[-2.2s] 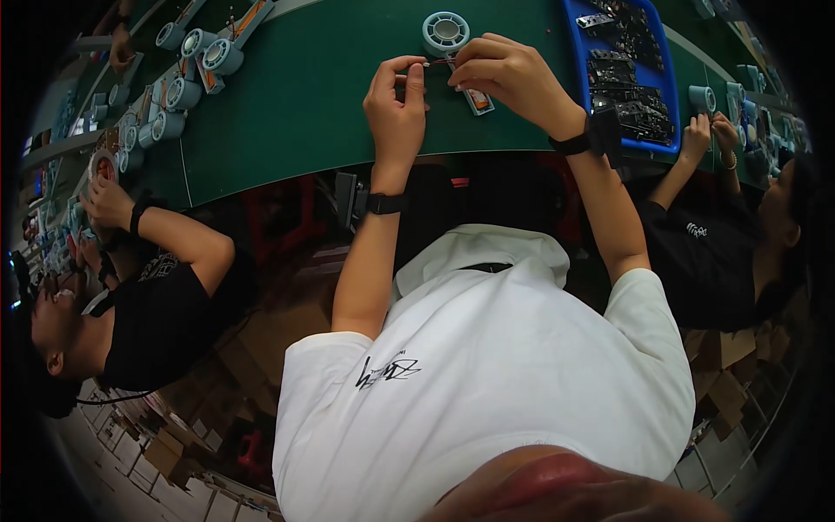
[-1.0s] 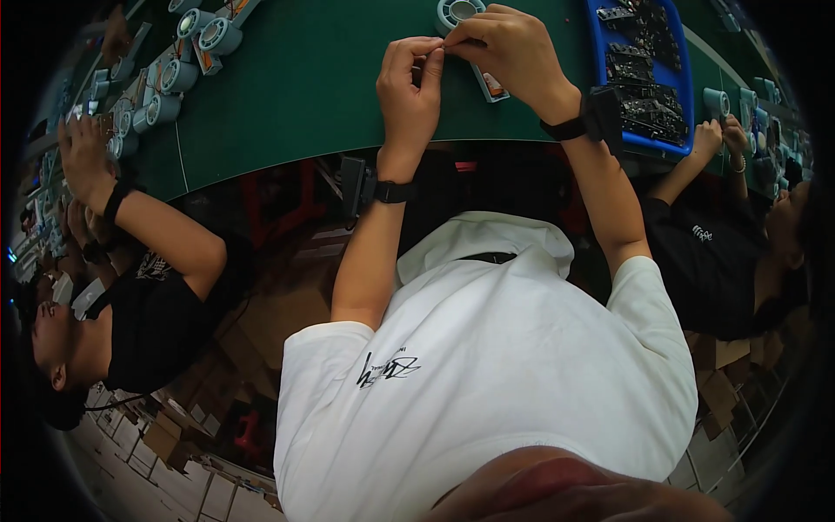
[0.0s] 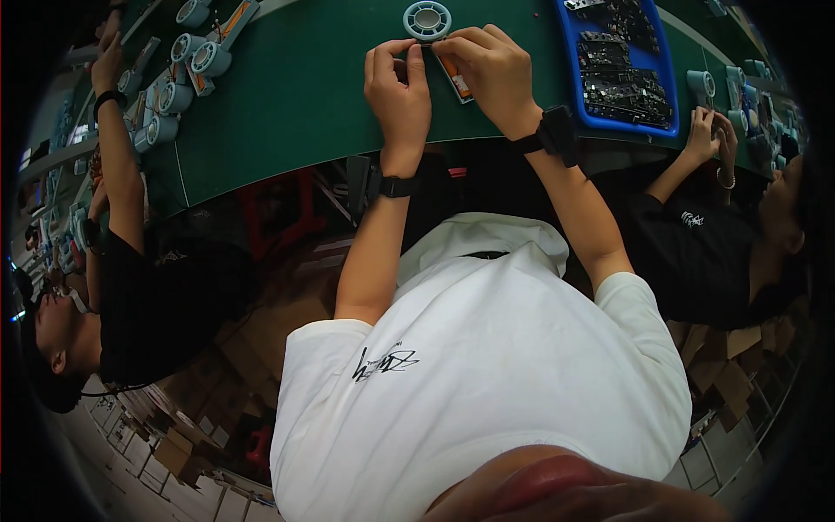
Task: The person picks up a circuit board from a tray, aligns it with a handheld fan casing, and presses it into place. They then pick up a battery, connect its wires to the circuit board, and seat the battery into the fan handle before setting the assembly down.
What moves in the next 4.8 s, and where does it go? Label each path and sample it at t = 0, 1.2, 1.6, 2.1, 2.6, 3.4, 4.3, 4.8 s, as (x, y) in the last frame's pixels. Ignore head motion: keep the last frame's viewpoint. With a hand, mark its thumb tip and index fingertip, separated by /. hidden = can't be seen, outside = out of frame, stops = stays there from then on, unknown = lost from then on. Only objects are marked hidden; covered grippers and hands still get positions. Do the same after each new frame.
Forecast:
light blue handheld fan casing: (438, 43) (436, 38) (433, 39) (439, 48) (432, 43) (428, 42) outside outside
narrow black circuit board: (403, 63) (431, 53) (434, 58) (420, 62) (405, 60) (410, 59) outside outside
left hand: (419, 45)/(414, 45) (426, 48)/(423, 46) (427, 51)/(420, 47) (429, 56)/(421, 50) (420, 53)/(413, 48) (427, 51)/(416, 48) outside outside
right hand: (447, 52)/(440, 43) (449, 83)/(441, 44) (448, 84)/(441, 44) (461, 82)/(454, 40) (451, 80)/(443, 44) (428, 79)/(451, 9) (477, 101)/(465, 90) outside

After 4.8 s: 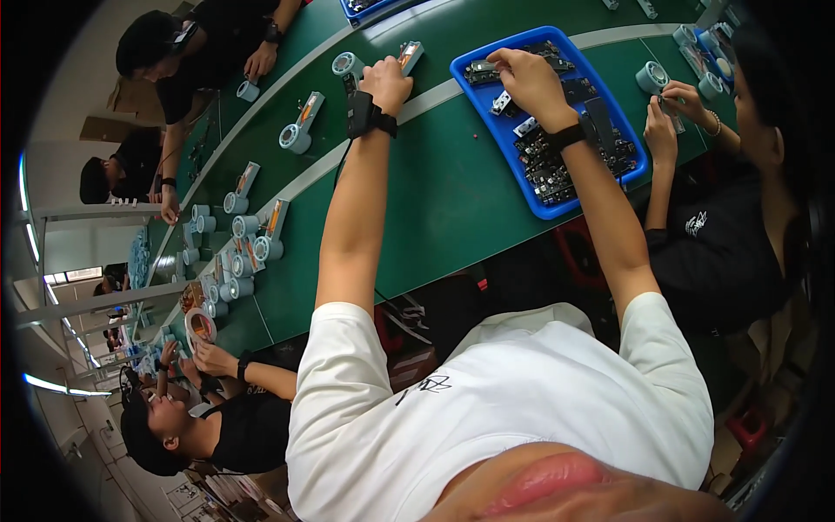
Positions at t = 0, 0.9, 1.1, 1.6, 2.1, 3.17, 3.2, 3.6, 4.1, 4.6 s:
light blue handheld fan casing: (401, 68) (395, 194) (395, 194) (403, 188) (407, 188) (400, 194) stops
narrow black circuit board: (485, 67) (408, 231) (384, 233) (389, 222) (386, 220) (393, 212) stops
left hand: (408, 74)/(395, 69) (402, 218)/(392, 195) (369, 224)/(365, 214) (384, 207)/(370, 201) (388, 206)/(373, 197) (388, 201)/(388, 194) (389, 200)/(388, 193) (393, 201)/(393, 194) stops
right hand: (499, 65)/(495, 56) (421, 224)/(413, 217) (421, 210)/(408, 199) (416, 187)/(409, 178) (420, 186)/(415, 179) (401, 195)/(404, 189) stops

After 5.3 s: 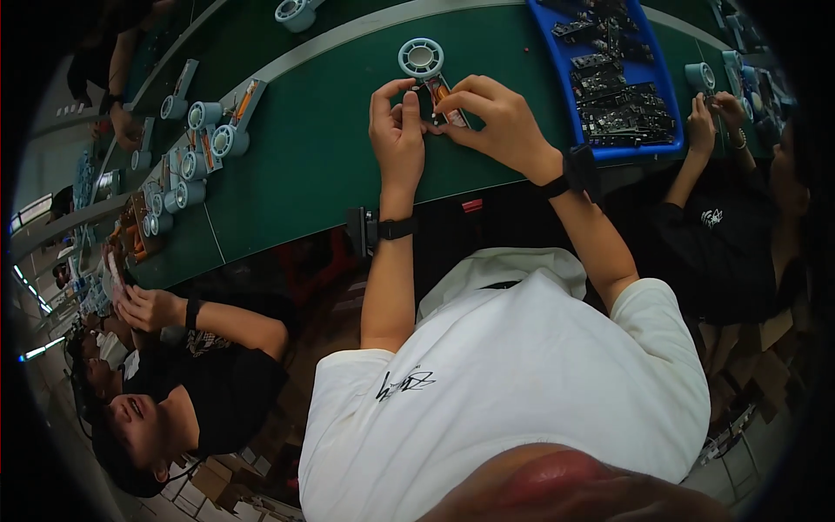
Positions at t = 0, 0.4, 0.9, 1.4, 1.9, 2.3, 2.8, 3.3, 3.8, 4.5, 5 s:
left hand: (412, 94)/(411, 85) (406, 103)/(404, 95) (400, 100)/(402, 95) (402, 99)/(405, 96) (401, 101)/(406, 98) stops
right hand: (447, 126)/(444, 109) (432, 127)/(431, 122) (432, 115)/(421, 109) (431, 93)/(424, 88) (434, 100)/(430, 95) (428, 108)/(428, 102) stops

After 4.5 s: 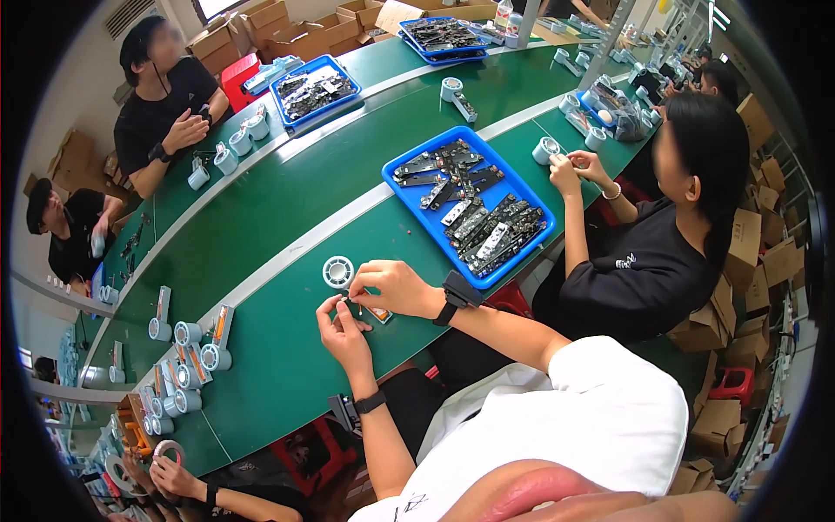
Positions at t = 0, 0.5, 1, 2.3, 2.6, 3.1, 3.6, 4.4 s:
right hand: (356, 297)/(358, 293) (354, 301)/(356, 295) (351, 293)/(352, 286) (351, 300)/(344, 290) (348, 300)/(340, 294) (359, 314)/(352, 314) (354, 299)/(345, 293) (350, 293)/(350, 289)

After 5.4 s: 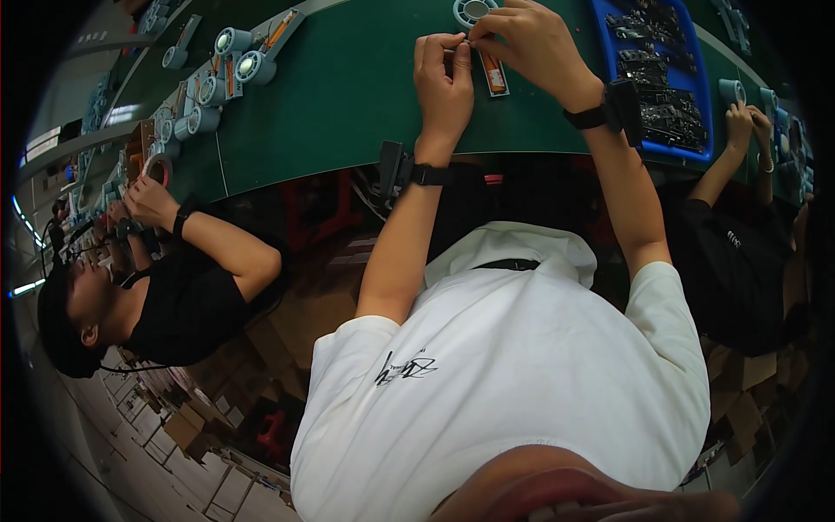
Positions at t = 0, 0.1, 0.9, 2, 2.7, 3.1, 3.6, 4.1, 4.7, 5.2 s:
light blue handheld fan casing: (484, 39) (490, 40) (486, 41) (488, 37) (485, 44) (482, 33) (487, 23) (491, 30) outside outside
narrow black circuit board: (455, 55) (459, 56) (462, 56) (479, 59) (480, 63) (479, 56) hidden hidden outside outside
left hand: (469, 45)/(466, 43) (471, 44)/(467, 41) (479, 48)/(475, 44) (469, 41)/(460, 32) (480, 34)/(468, 31) (477, 33)/(466, 33) (476, 40)/(467, 22) (463, 62)/(461, 48) outside outside
right hand: (480, 45)/(485, 38) (478, 44)/(481, 35) (486, 40)/(492, 33) (475, 56)/(475, 44) (487, 61)/(475, 5) (478, 56)/(467, 4) (482, 44)/(475, 7) (523, 109)/(525, 63) (542, 98)/(535, 87) (548, 130)/(542, 120)

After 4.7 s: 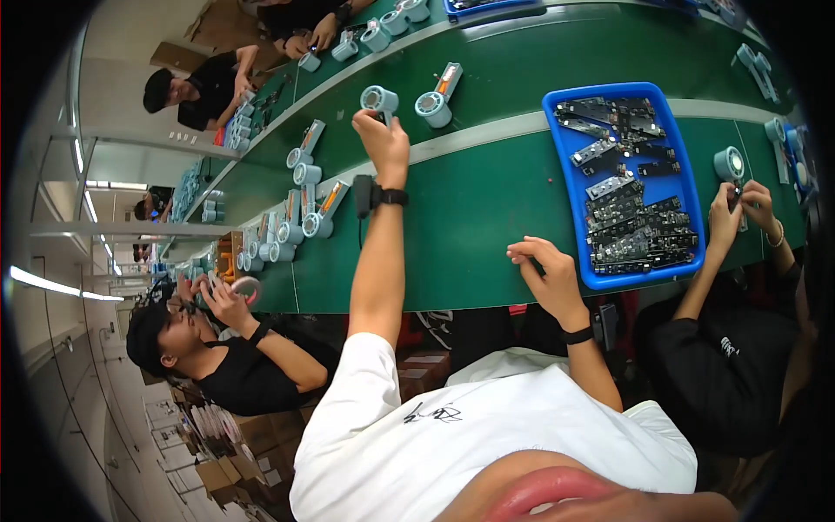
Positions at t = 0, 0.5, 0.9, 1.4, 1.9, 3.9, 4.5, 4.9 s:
light blue handheld fan casing: (382, 110) (387, 90) stops
light blue handheld fan casing: (440, 97) (440, 97) (454, 128) (456, 235) (457, 239) (457, 239) (457, 239) hidden
left hand: (396, 116)/(374, 112) (455, 73)/(424, 61) (451, 141)/(458, 121) (455, 259)/(461, 230) (457, 262)/(452, 232) (452, 258)/(445, 234) (467, 262)/(444, 232) (476, 251)/(465, 223)
right hand: (519, 251)/(510, 244) (528, 277)/(520, 271) (533, 264)/(525, 260) (524, 264)/(519, 261) (523, 266)/(517, 264) (521, 265)/(516, 262) (520, 264)/(515, 260) (376, 227)/(370, 164)

